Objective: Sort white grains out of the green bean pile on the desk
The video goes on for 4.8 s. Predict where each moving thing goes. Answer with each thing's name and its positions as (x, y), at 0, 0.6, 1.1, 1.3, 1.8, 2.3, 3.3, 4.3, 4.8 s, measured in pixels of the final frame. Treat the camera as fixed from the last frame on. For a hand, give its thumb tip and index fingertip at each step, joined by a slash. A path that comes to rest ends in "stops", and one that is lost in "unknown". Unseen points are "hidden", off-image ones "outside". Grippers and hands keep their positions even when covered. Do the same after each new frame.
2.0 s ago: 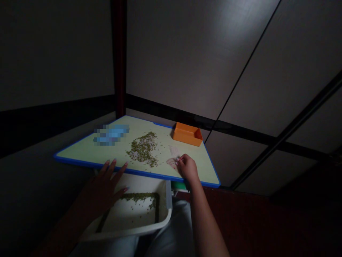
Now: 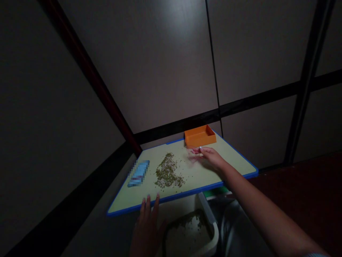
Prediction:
small clear pink plastic scraper: (193, 153) (191, 149) (196, 145) (202, 137) (205, 145) (198, 159) (193, 167) (192, 173) (191, 178)
left hand: (161, 218)/(156, 198) (160, 218)/(155, 197) (160, 217)/(155, 197) (160, 217)/(155, 197) (161, 215)/(156, 197) (161, 215)/(157, 197) (166, 210)/(158, 195) stops
right hand: (198, 148)/(192, 152) (194, 153)/(189, 146) (211, 139)/(196, 142) (208, 146)/(202, 135) (206, 145)/(204, 141) (196, 153)/(202, 157) (193, 172)/(195, 170) (192, 178)/(194, 175) (190, 182)/(193, 179)

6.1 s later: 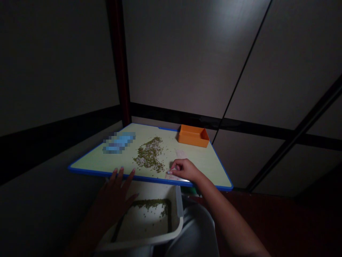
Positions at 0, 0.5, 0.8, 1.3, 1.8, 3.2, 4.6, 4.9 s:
small clear pink plastic scraper: (172, 170) (175, 161) (176, 160) (173, 162) (173, 162) (172, 169) (172, 168) (172, 165)
right hand: (169, 174)/(172, 172) (174, 163)/(176, 164) (175, 161)/(177, 161) (172, 162)/(172, 160) (172, 162)/(172, 161) (170, 170)/(170, 168) (171, 168)/(173, 166) (171, 165)/(173, 165)

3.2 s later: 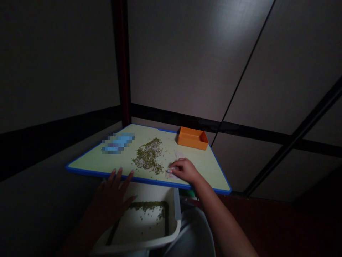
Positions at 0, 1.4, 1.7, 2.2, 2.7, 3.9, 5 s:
small clear pink plastic scraper: (170, 171) (171, 170) (171, 167) (175, 160) (176, 159) (176, 163) (176, 163)
right hand: (169, 172)/(169, 170) (170, 170)/(172, 168) (170, 167)/(172, 167) (176, 161)/(177, 162) (175, 160)/(176, 161) (178, 163)/(177, 163) (177, 164)/(178, 165)

